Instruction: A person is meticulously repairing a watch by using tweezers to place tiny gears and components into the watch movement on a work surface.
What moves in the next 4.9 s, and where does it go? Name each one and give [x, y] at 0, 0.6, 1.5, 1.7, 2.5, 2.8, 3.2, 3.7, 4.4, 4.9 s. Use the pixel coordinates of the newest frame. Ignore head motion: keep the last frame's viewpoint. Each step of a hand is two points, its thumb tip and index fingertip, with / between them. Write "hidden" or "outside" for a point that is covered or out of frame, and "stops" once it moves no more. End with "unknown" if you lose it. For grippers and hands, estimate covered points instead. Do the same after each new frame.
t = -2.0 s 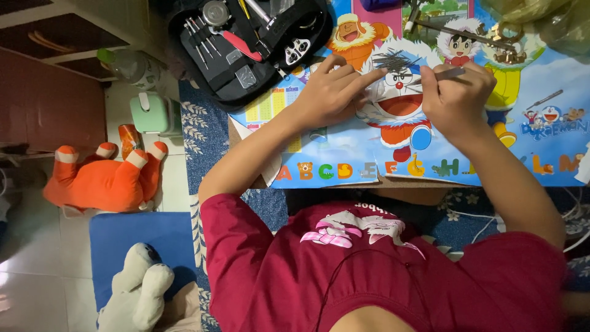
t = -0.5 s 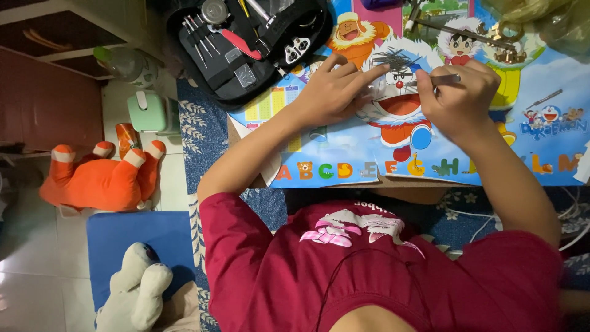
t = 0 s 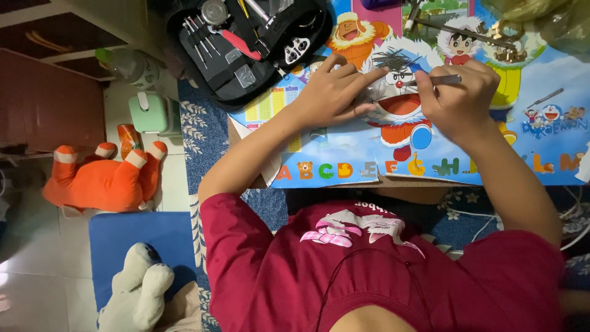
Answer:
left hand: [375, 108]/[386, 71] [374, 94]/[385, 72] [375, 104]/[387, 73] [375, 114]/[387, 72] [368, 118]/[389, 77] [368, 117]/[390, 74] [363, 105]/[383, 62] [361, 96]/[381, 54] [370, 98]/[381, 73] [371, 92]/[380, 78]
right hand: [419, 68]/[434, 89] [417, 70]/[433, 90] [421, 69]/[438, 94] [424, 70]/[434, 90] [422, 67]/[435, 81] [421, 68]/[434, 84] [421, 67]/[435, 87] [423, 68]/[437, 86] [420, 68]/[434, 89] [436, 73]/[451, 100]

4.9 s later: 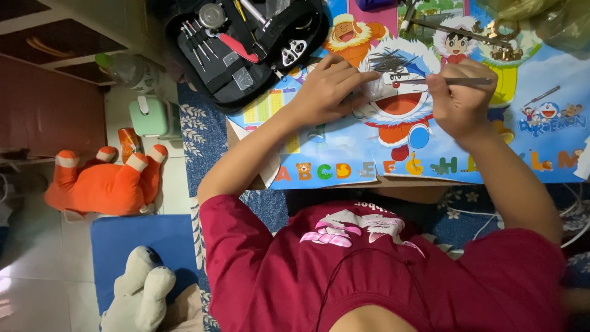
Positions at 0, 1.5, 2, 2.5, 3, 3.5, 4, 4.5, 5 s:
metal tweezers: [444, 81] hidden hidden hidden [398, 111] [395, 125] stops
small clear plastic bag: [373, 94] [376, 101] [375, 105] [374, 107] [382, 106] [380, 105] [378, 105] stops
left hand: [368, 92]/[376, 78] [368, 103]/[377, 84] [370, 100]/[380, 86] [373, 101]/[385, 90] [374, 110]/[390, 100] [376, 112]/[383, 97] [369, 114]/[381, 103] [369, 113]/[379, 102] [372, 114]/[377, 97]
right hand: [432, 71]/[448, 98] [412, 91]/[391, 90] [390, 99]/[389, 89] [390, 106]/[385, 100] [395, 98]/[388, 101] [388, 108]/[385, 111] [388, 109]/[387, 108] stops

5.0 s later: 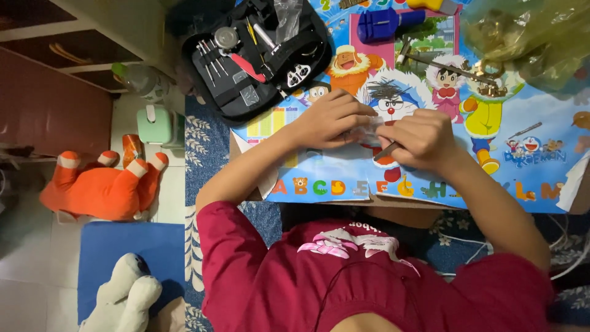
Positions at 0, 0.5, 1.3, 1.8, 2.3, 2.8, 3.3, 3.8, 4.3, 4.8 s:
metal tweezers: [388, 150] [384, 155] [399, 142] [408, 134] [430, 66] [433, 91] [430, 112] [435, 114] [430, 116] [428, 114]
small clear plastic bag: [368, 133] [366, 132] [363, 115] [366, 119] [359, 105] stops
left hand: [366, 140]/[371, 125] [362, 148]/[375, 97] [365, 117]/[352, 70] [373, 130]/[364, 83] [364, 113]/[364, 93] [365, 118]/[365, 101] [363, 115]/[362, 100] [364, 116]/[366, 94] [362, 115]/[363, 95] [362, 115]/[362, 85]
right hand: [382, 133]/[380, 132] [377, 139]/[373, 138] [384, 128]/[382, 111] [396, 116]/[399, 102] [444, 78]/[428, 87] [423, 88]/[424, 88] [411, 108]/[425, 113] [416, 105]/[419, 82] [407, 110]/[403, 94] [404, 109]/[407, 96]

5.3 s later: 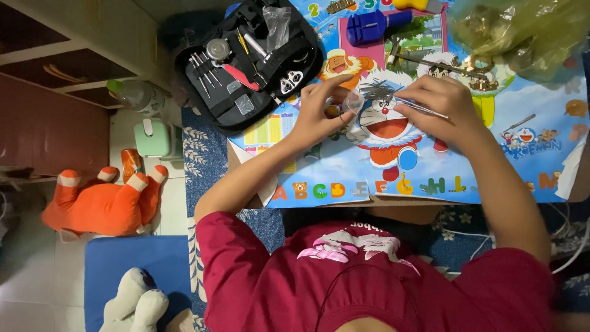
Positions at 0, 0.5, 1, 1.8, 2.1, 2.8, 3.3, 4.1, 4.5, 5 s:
metal tweezers: [420, 107] [421, 104] [425, 96] [430, 97] [424, 104] [415, 107] [414, 110] [411, 115] [414, 114] [419, 114]
small clear plastic bag: [352, 104] [353, 104] [354, 105] [356, 110] stops
left hand: [355, 112]/[351, 78] [359, 113]/[353, 76] [360, 115]/[356, 78] [358, 117]/[360, 90] [361, 122]/[360, 89] stops
right hand: [397, 109]/[395, 96] [398, 102]/[395, 98] [402, 93]/[398, 93] [409, 93]/[399, 96] [403, 100]/[391, 103] [396, 103]/[387, 103] [392, 106]/[384, 105] [390, 110]/[385, 108] [391, 106]/[385, 112] [396, 104]/[391, 116]

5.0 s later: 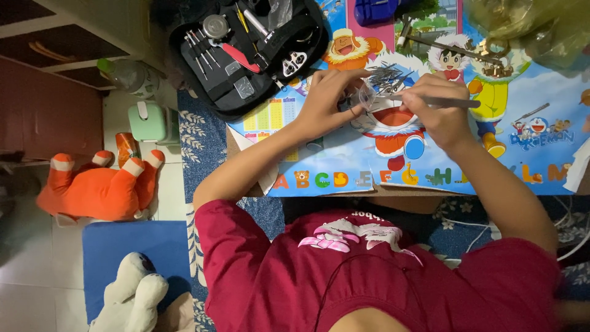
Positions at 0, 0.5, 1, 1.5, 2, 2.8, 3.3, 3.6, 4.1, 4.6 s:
metal tweezers: [430, 101] [420, 106] [428, 101] [406, 118] [420, 102] [449, 68] [440, 83] [443, 73] [441, 72] [457, 71]
right hand: [406, 90]/[400, 103] [397, 100]/[390, 99] [407, 89]/[397, 98] [377, 105]/[379, 107] [391, 94]/[392, 86] [425, 66]/[422, 61] [412, 91]/[410, 81] [415, 82]/[409, 77] [415, 79]/[410, 76] [432, 71]/[425, 73]

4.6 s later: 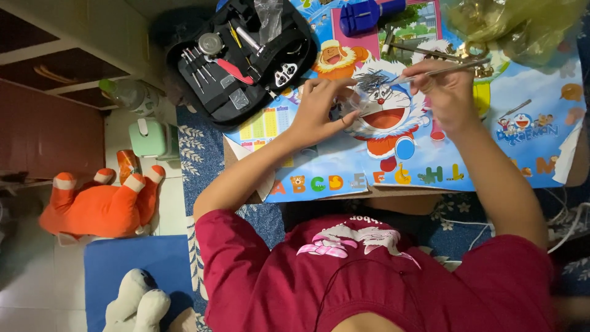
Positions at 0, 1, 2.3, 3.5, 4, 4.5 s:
metal tweezers: [437, 72] [427, 79] [434, 90] [447, 65] [442, 66] [440, 90]
right hand: [414, 74]/[408, 76] [399, 83]/[402, 81] [408, 90]/[406, 93] [435, 78]/[451, 89] [431, 79]/[450, 101] [423, 89]/[410, 70]

